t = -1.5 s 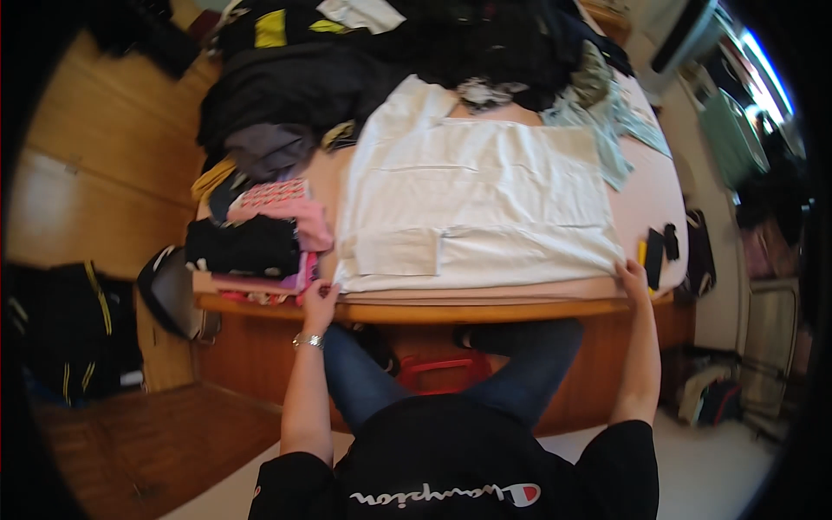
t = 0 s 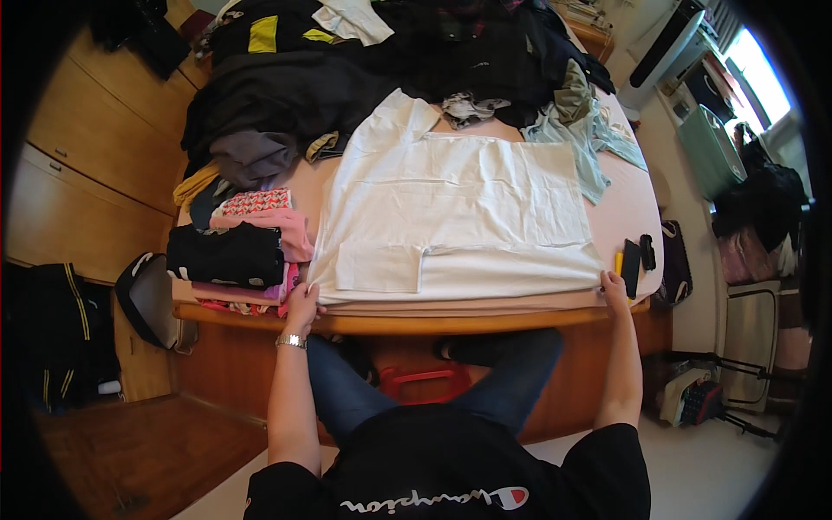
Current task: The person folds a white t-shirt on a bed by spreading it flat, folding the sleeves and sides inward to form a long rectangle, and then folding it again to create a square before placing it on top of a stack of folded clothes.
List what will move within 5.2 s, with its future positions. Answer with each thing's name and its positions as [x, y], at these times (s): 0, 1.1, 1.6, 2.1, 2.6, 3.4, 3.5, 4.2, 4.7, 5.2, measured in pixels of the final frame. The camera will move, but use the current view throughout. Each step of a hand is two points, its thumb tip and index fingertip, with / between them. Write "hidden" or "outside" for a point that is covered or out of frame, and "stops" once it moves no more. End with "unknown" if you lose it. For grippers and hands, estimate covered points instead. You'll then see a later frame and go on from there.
white t-shirt with black lettering: [449, 214] [451, 220] [452, 221] [449, 218] [449, 218] [453, 228] [450, 226] [449, 232] [448, 234] [460, 255]
left hand: [318, 286]/[321, 293] [319, 293]/[314, 299] [319, 292]/[311, 303] [337, 281]/[321, 275] [380, 275]/[371, 252] [337, 172]/[336, 173] [329, 169]/[327, 173] [368, 144]/[356, 137] [338, 162]/[342, 174] [340, 184]/[338, 197]
right hand: [600, 270]/[598, 282] [596, 274]/[600, 287] [588, 271]/[590, 283] [561, 268]/[570, 255] [485, 274]/[500, 243] [518, 247]/[535, 222] [519, 248]/[536, 223] [551, 159]/[547, 148] [572, 180]/[573, 176] [584, 201]/[589, 203]

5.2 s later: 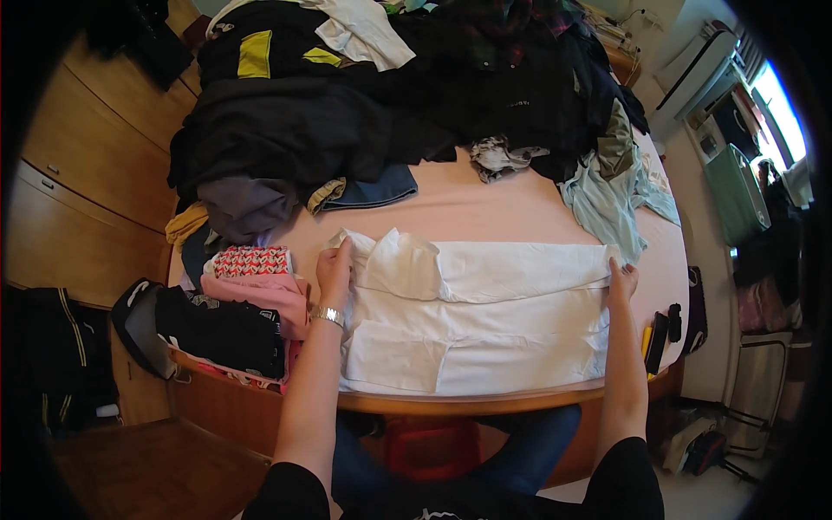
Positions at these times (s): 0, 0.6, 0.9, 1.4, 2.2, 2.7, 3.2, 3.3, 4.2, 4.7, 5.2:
left hand: [344, 244]/[342, 258] [345, 234]/[335, 234] [368, 243]/[364, 242] [344, 283]/[341, 275] [366, 298]/[350, 305] [357, 293]/[363, 298] [357, 293]/[348, 287] [358, 295]/[348, 289] [380, 300]/[382, 292] [360, 274]/[350, 294] [399, 286]/[391, 252]
right hand: [612, 261]/[616, 262] [604, 262]/[612, 255] [438, 240]/[457, 215] [511, 298]/[512, 294] [604, 256]/[613, 257] [596, 265]/[611, 255] [414, 318]/[425, 292] [421, 317]/[425, 299] [433, 282]/[437, 277] [440, 255]/[447, 256] [469, 270]/[483, 239]

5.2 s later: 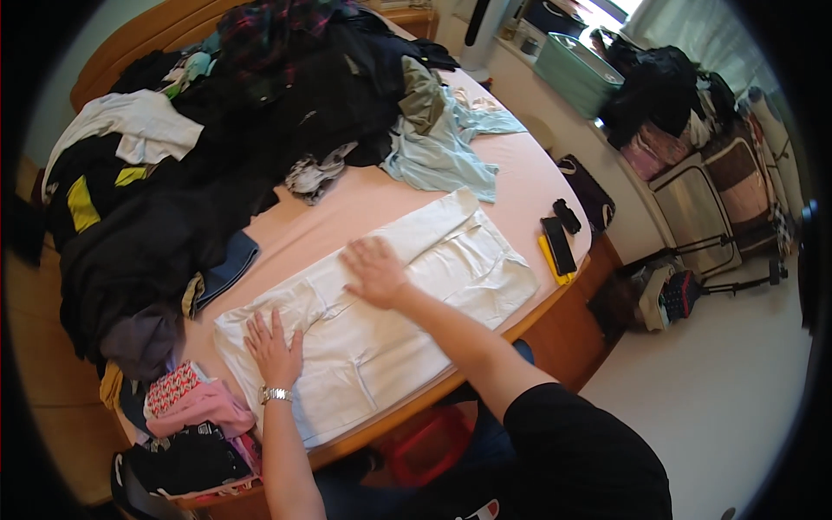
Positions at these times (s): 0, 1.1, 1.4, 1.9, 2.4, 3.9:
white t-shirt with black lettering: [377, 315] [377, 315] [385, 311] [373, 318] [344, 328] [322, 338]
left hand: [299, 334]/[276, 310] [365, 287]/[364, 272] [443, 238]/[438, 215] [450, 204]/[446, 199] [373, 240]/[364, 231] [416, 250]/[401, 255]
right hand: [347, 287]/[345, 253] [501, 235]/[510, 229] [519, 291]/[527, 288] [509, 301]/[517, 296] [448, 359]/[447, 351] [424, 364]/[424, 360]

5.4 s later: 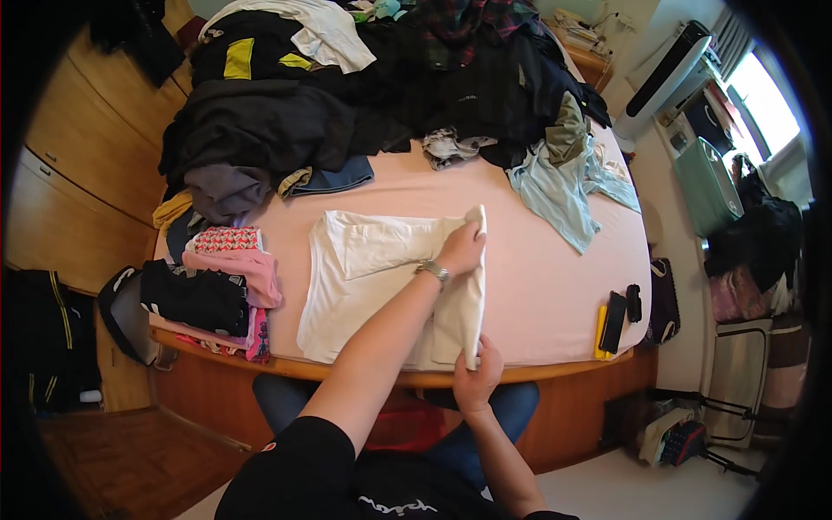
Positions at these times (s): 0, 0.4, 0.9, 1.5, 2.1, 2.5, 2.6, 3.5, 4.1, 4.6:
white t-shirt with black lettering: [390, 283] [379, 289] [376, 284] [368, 281] [365, 280] [359, 293] [358, 294] [403, 307] [401, 321] [403, 317]
left hand: [475, 238]/[472, 238] [391, 240]/[390, 247] [396, 242]/[389, 247] [425, 263]/[414, 236] [433, 241]/[426, 239] [338, 245]/[338, 242] [332, 241]/[325, 231] [331, 303]/[335, 289] [336, 308]/[330, 310] [337, 287]/[333, 284]
right hand: [458, 352]/[469, 349] [379, 364]/[384, 355] [378, 359]/[382, 347] [393, 336]/[408, 307] [416, 357]/[425, 352] [369, 379]/[366, 364] [366, 379]/[367, 359] [476, 342]/[472, 328] [481, 300]/[492, 294] [488, 299]/[491, 300]

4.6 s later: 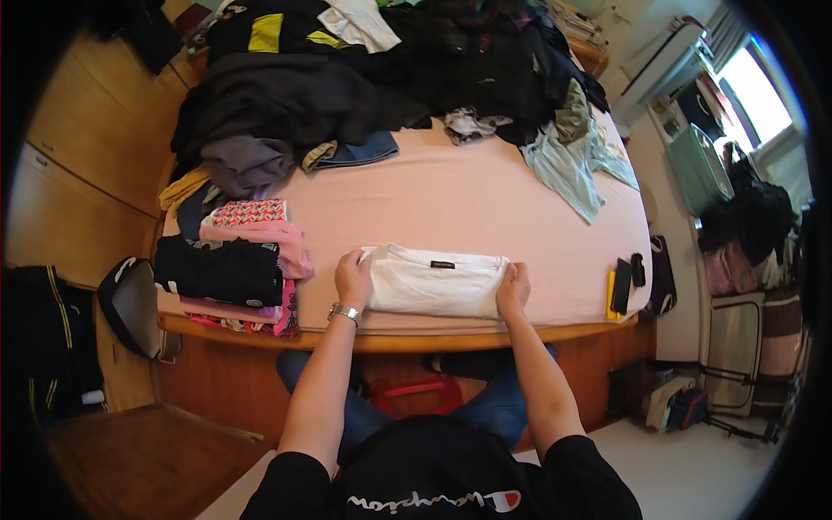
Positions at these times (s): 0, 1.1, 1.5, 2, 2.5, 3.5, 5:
white t-shirt with black lettering: [434, 282] [435, 277] [444, 289] [252, 192] [247, 219] stops
left hand: [366, 257]/[361, 254] [378, 266]/[359, 265] [388, 277]/[378, 276] [199, 177]/[196, 180] [212, 213]/[202, 206] [249, 216]/[243, 205] [371, 387]/[368, 375]
right hand: [510, 266]/[512, 267] [507, 277]/[518, 270] [503, 296]/[507, 285] [335, 199]/[346, 182] [295, 231]/[306, 221] [442, 352]/[460, 313] [463, 381]/[470, 375]

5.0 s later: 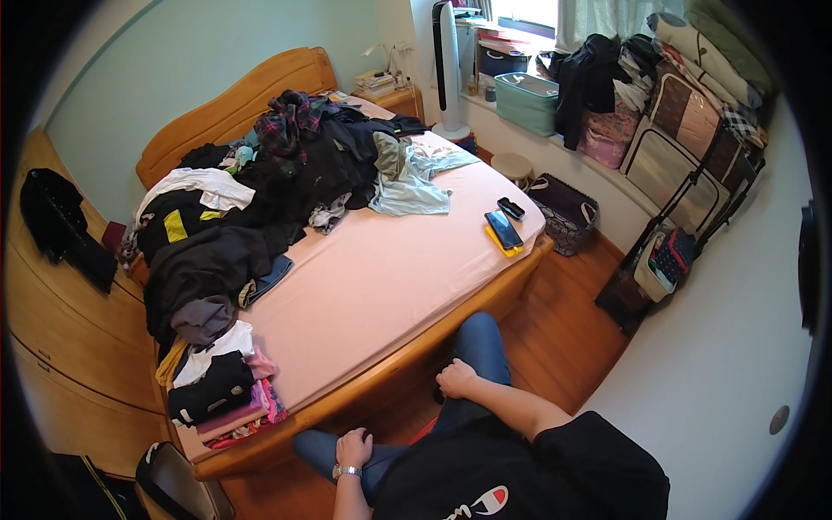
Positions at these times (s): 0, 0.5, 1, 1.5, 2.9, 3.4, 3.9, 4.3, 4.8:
white long-sleeved shirt: [208, 186] [208, 186] [208, 186] [208, 186] [208, 186] [208, 186] [210, 195] [177, 216] [283, 299]
left hand: [371, 436]/[365, 430] [369, 429]/[363, 424] [375, 403]/[341, 374] [209, 367]/[209, 368] [349, 392]/[322, 374] [337, 365]/[309, 355] [349, 372]/[318, 361] [339, 368]/[310, 355] [347, 357]/[350, 354]

